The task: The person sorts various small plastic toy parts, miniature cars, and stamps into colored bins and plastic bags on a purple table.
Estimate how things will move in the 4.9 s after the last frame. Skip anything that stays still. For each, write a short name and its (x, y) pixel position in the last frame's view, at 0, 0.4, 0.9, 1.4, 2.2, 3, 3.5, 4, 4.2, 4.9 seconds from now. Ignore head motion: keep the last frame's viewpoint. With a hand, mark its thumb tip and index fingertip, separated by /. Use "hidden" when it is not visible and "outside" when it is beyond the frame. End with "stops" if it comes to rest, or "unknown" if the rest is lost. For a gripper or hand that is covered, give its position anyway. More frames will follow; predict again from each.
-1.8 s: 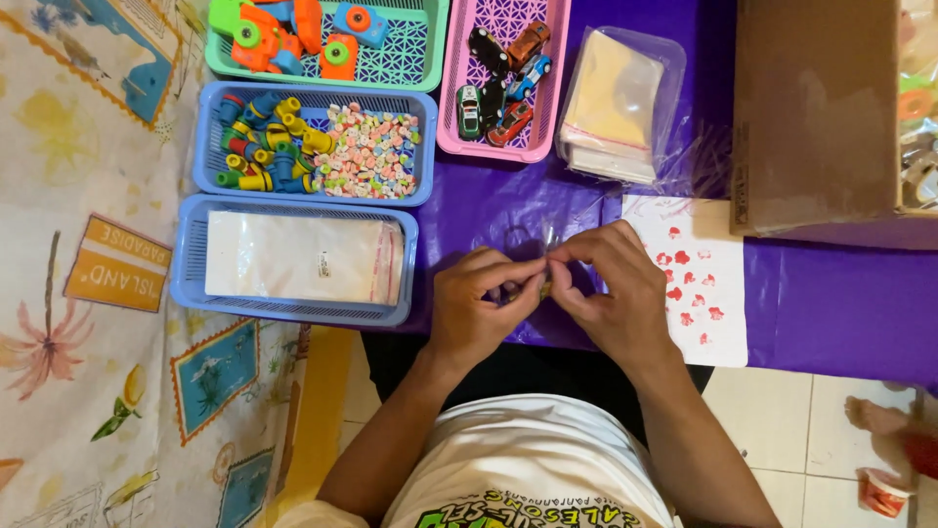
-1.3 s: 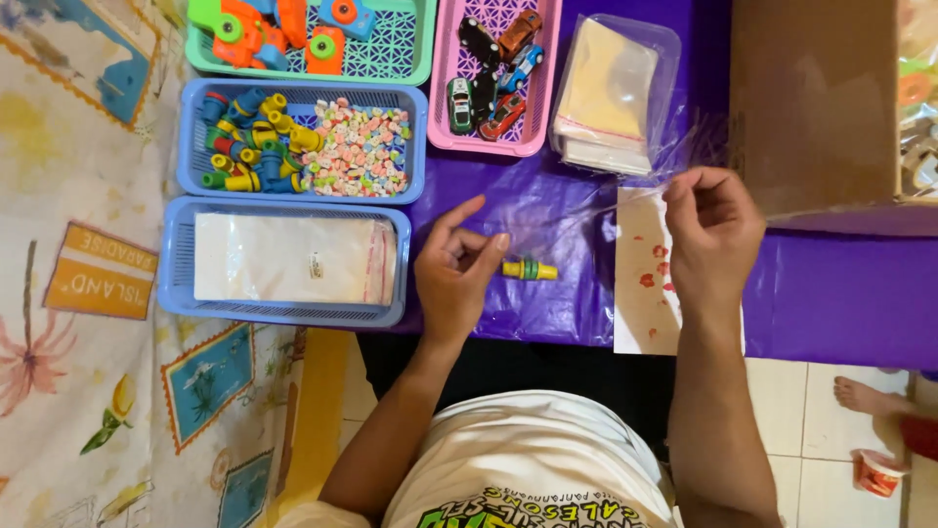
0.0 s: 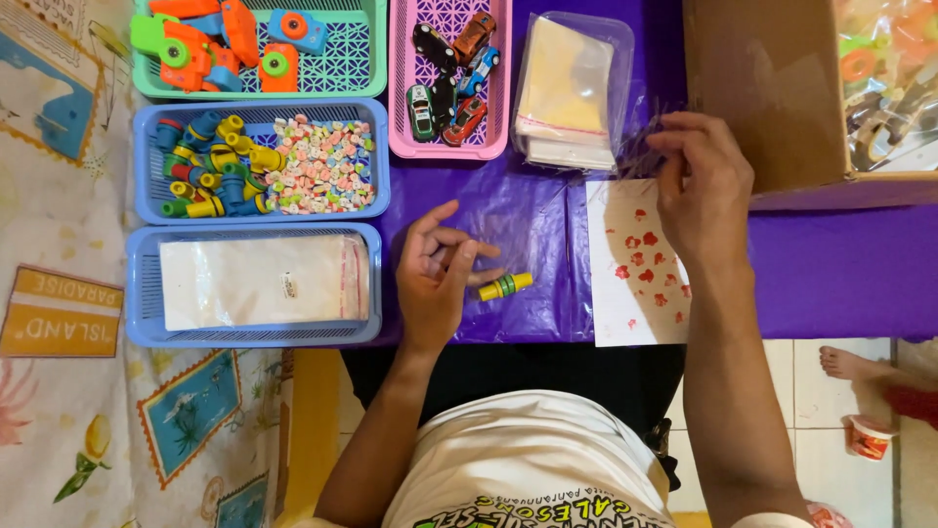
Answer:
clear plastic bag with yellow and green toy: (503, 273) (507, 285) (508, 291) (509, 297) (521, 289) stops
thin clear adhesive backing strip: (642, 139) (649, 143) (666, 147) hidden hidden hidden hidden hidden hidden hidden
left hand: (472, 243)/(452, 204) (474, 249)/(462, 213) (476, 252)/(464, 214) (478, 257)/(465, 217) (491, 258)/(481, 222) (490, 252)/(493, 238) (486, 253)/(491, 237) (466, 248)/(489, 239) (475, 242)/(486, 238) (494, 254)/(487, 239)
right hand: (677, 152)/(653, 144) (676, 161)/(668, 111) (686, 150)/(684, 123) (566, 262)/(562, 224) (559, 259)/(554, 249) (562, 256)/(560, 240) (562, 259)/(555, 246) (563, 259)/(551, 248) (563, 261)/(548, 250) (567, 261)/(546, 256)

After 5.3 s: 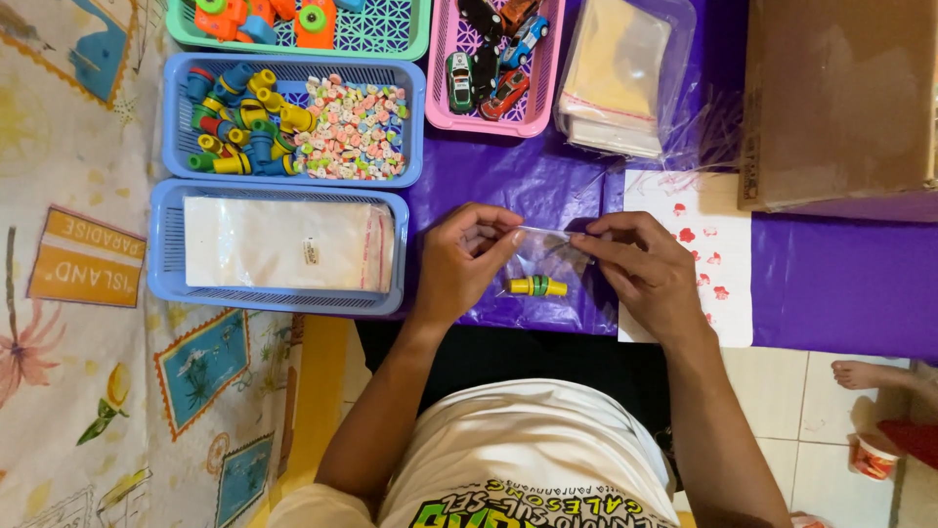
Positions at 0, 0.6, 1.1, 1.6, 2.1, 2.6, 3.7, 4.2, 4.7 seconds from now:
left hand: (522, 233)/(517, 217) (522, 233)/(516, 215) (518, 231)/(513, 212) (519, 234)/(512, 214) (519, 235)/(507, 209) (543, 258)/(519, 200) (542, 263)/(533, 208) (538, 257)/(531, 199) (531, 251)/(528, 198)
right hand: (598, 246)/(574, 237) (605, 242)/(577, 231) (582, 245)/(577, 228) (578, 237)/(581, 217) (584, 237)/(601, 196) (588, 242)/(605, 203) (579, 265)/(585, 235) stops

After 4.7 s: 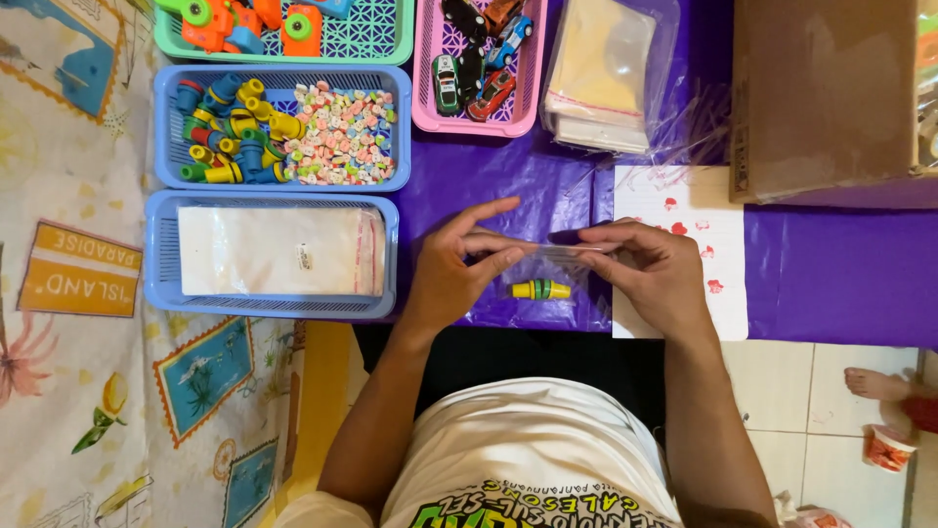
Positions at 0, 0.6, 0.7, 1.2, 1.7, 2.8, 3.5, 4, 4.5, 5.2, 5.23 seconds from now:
clear plastic bag with yellow and green toy: (542, 277) (544, 277) (545, 276) (544, 275) (545, 280) (537, 257) stops
left hand: (522, 250)/(517, 197) (514, 252)/(515, 190) (513, 253)/(513, 191) (513, 247)/(510, 187) (520, 252)/(516, 194) (506, 229)/(515, 212) (501, 258)/(523, 228) (494, 260)/(521, 232) (500, 268)/(531, 231) (486, 263)/(504, 232) (489, 261)/(510, 227)
right hand: (577, 264)/(581, 234) (585, 258)/(582, 228) (586, 258)/(585, 224) (584, 257)/(584, 217) (559, 269)/(563, 223) (561, 219)/(552, 205) (583, 238)/(549, 226) (610, 242)/(575, 227) (574, 243)/(543, 231) (576, 236)/(540, 223) (575, 237)/(540, 223)

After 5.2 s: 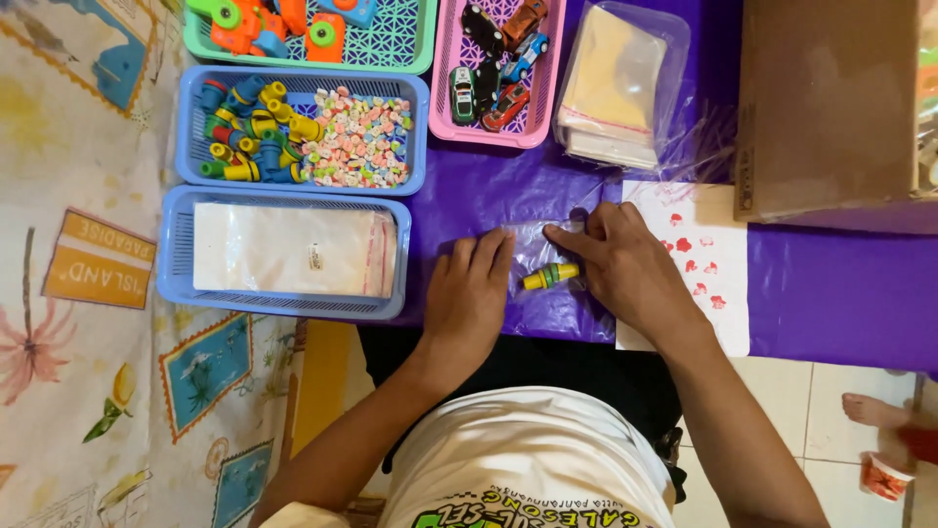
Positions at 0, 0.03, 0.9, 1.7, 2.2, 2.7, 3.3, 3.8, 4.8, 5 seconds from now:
left hand: (495, 270)/(514, 241) (498, 268)/(520, 236) (496, 268)/(536, 235) (487, 273)/(524, 236) (487, 272)/(522, 236) (488, 271)/(523, 234) (487, 268)/(525, 235) (491, 265)/(528, 236) (499, 259)/(541, 231) (498, 259)/(537, 236)
right hand: (583, 248)/(549, 234) (583, 248)/(549, 234) (573, 251)/(547, 244) (619, 245)/(577, 238) (576, 247)/(542, 245) (604, 238)/(569, 237) (616, 235)/(576, 239) (572, 241)/(539, 239) (594, 246)/(552, 235) (594, 245)/(554, 234)

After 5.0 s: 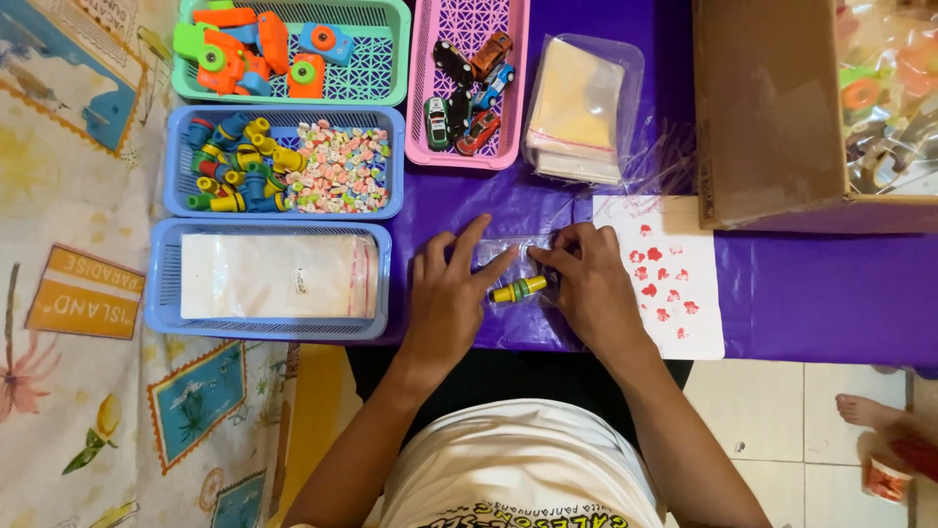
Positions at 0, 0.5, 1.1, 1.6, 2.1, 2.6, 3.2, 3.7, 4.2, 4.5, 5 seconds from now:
clear plastic bag with yellow and green toy: (519, 276) (520, 276) (512, 268) (525, 277) (534, 277) (522, 285) (565, 280) outside (860, 122) stops
left hand: (476, 277)/(512, 253) (462, 292)/(487, 250) (484, 251)/(481, 215) (537, 280)/(528, 227) (519, 285)/(503, 214) (497, 285)/(478, 214) (499, 250)/(506, 223) (536, 276)/(540, 235) (536, 269)/(544, 230) (523, 264)/(533, 227) (520, 266)/(529, 231)
right hand: (568, 260)/(529, 251) (579, 255)/(536, 252) (531, 245)/(538, 228) (534, 277)/(547, 228) (548, 281)/(561, 244) (540, 281)/(543, 260) (589, 297)/(600, 272) outside (921, 141)/(916, 137) (612, 156)/(597, 147) (573, 159)/(573, 149)

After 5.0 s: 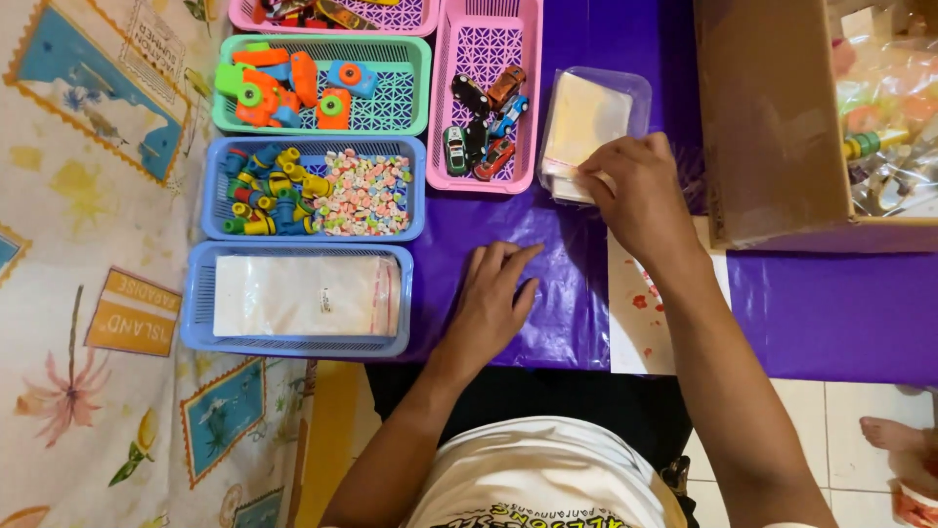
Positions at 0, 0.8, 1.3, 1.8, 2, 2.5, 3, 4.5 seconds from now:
empty clear plastic bag: (585, 126) (585, 126) (593, 134) (592, 137) (594, 143) (579, 245) (546, 262) (541, 286)
left hand: (533, 285)/(542, 251) (574, 172)/(573, 166) (587, 154)/(582, 156) (585, 157)/(576, 158) (587, 140)/(597, 144) (566, 238)/(569, 216) (535, 282)/(522, 246) (527, 287)/(519, 279)
right hand: (583, 183)/(583, 174) (603, 189)/(599, 185) (601, 173)/(596, 171) (584, 204)/(589, 186) (599, 204)/(599, 193) (620, 228)/(608, 215) (569, 261)/(567, 246) (562, 290)/(556, 287)

